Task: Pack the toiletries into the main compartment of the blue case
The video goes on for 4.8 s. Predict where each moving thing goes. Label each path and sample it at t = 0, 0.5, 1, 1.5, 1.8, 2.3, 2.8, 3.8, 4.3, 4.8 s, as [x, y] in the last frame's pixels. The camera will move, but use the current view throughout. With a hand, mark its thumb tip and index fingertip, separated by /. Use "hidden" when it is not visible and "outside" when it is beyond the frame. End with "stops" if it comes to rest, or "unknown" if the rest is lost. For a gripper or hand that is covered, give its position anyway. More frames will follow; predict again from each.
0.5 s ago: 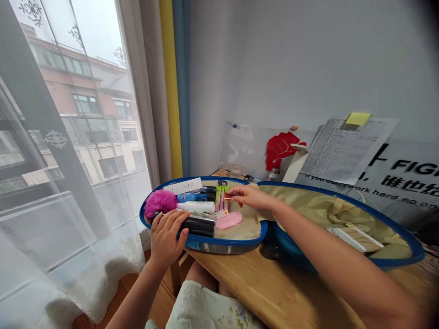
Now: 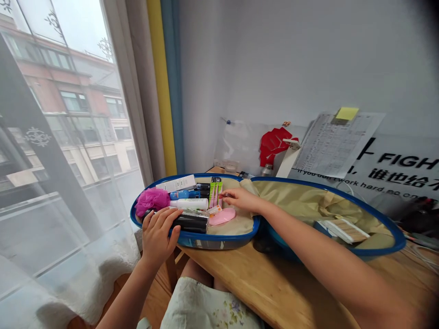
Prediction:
pack of cotton swabs: [347, 229] [347, 229] [347, 229] [347, 229] [347, 229] [347, 229] [347, 229] [349, 233] [350, 235] [322, 205]
small pink and white tube: [214, 210] [221, 199] [215, 209] [215, 209] [214, 210] stops
right hand: [223, 200]/[218, 200] [226, 202]/[219, 197] [222, 210]/[220, 210] [222, 204]/[219, 206] [226, 200]/[217, 198] [224, 211]/[221, 210] [227, 211]/[221, 211] [251, 174]/[249, 176] [317, 214]/[321, 212] [309, 196]/[311, 190]

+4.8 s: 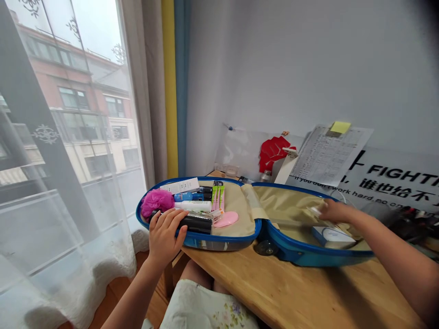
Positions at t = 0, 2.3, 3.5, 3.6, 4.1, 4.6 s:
pack of cotton swabs: [318, 211] [222, 193] stops
small white box with blue curve: [333, 238] hidden [213, 199] [213, 199] [225, 197] [225, 197]
left hand: [184, 223]/[188, 212] [184, 224]/[188, 213] [184, 223]/[189, 212] [184, 223]/[189, 211] [182, 219]/[188, 208] [176, 207]/[183, 194]

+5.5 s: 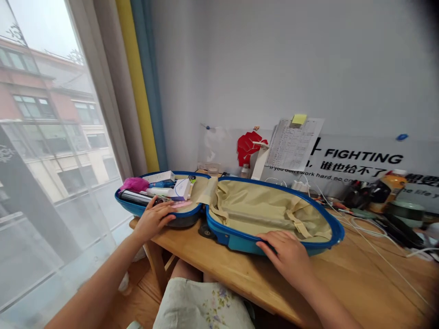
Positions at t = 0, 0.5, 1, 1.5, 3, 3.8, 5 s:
small white box with blue curve: [182, 189] [182, 189] [185, 184] [191, 173] [286, 235] [282, 235] [282, 235]
long white carton: [158, 178] [158, 178] [158, 178] [158, 178] [158, 178] [168, 173] [221, 154]
left hand: [174, 214]/[176, 213] [164, 208]/[170, 208] [185, 186]/[173, 181] [188, 179]/[179, 168] [287, 237]/[285, 220] [166, 175]/[167, 166] [213, 160]/[216, 144]
right hand: [259, 239]/[256, 239] [292, 242]/[284, 228] [316, 241]/[307, 225] stops

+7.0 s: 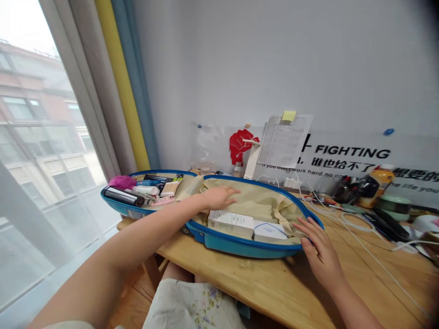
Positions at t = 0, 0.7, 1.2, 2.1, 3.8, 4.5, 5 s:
pack of cotton swabs: [169, 189] [169, 189] [169, 189] [169, 189] hidden [272, 222] [274, 233]
black cylindrical bottle: [124, 196] [129, 200] [132, 199] [238, 224] [234, 233] stops
left hand: [233, 202]/[238, 193] [123, 204]/[140, 197] [127, 202]/[139, 193] [240, 229]/[247, 213] unknown

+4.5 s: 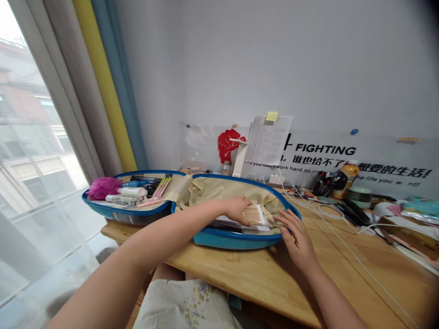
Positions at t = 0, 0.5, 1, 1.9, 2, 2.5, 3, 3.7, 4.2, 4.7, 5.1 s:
pack of cotton swabs: [256, 216] [258, 226] [260, 223] [256, 224] stops
white cylindrical bottle: [132, 192] [132, 192] [132, 192] [134, 193] [134, 192] [152, 170] [216, 195] [214, 205] stops
left hand: [250, 227]/[252, 206] [253, 237]/[256, 219] [258, 230]/[259, 209] [133, 197]/[143, 191] [135, 197]/[142, 191] [155, 174]/[157, 166] [217, 199]/[225, 190] [214, 208]/[218, 202] [190, 178]/[199, 176] [119, 204]/[133, 196] [121, 205]/[132, 200]

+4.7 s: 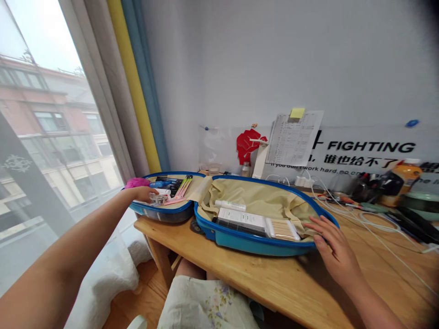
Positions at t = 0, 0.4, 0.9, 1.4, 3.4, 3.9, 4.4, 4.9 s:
clear slim bottle: [155, 198] [156, 198] [196, 172] [235, 192] [232, 200] stops
small pink and white tube: hidden hidden hidden hidden [169, 196] [181, 182] [223, 177] [234, 193]
left hand: [148, 202]/[159, 195] [150, 203]/[158, 198] [197, 178]/[197, 168] [234, 197]/[235, 189] [180, 197]/[180, 195] [186, 186]/[184, 184] [218, 183]/[225, 175] [232, 195]/[234, 191]

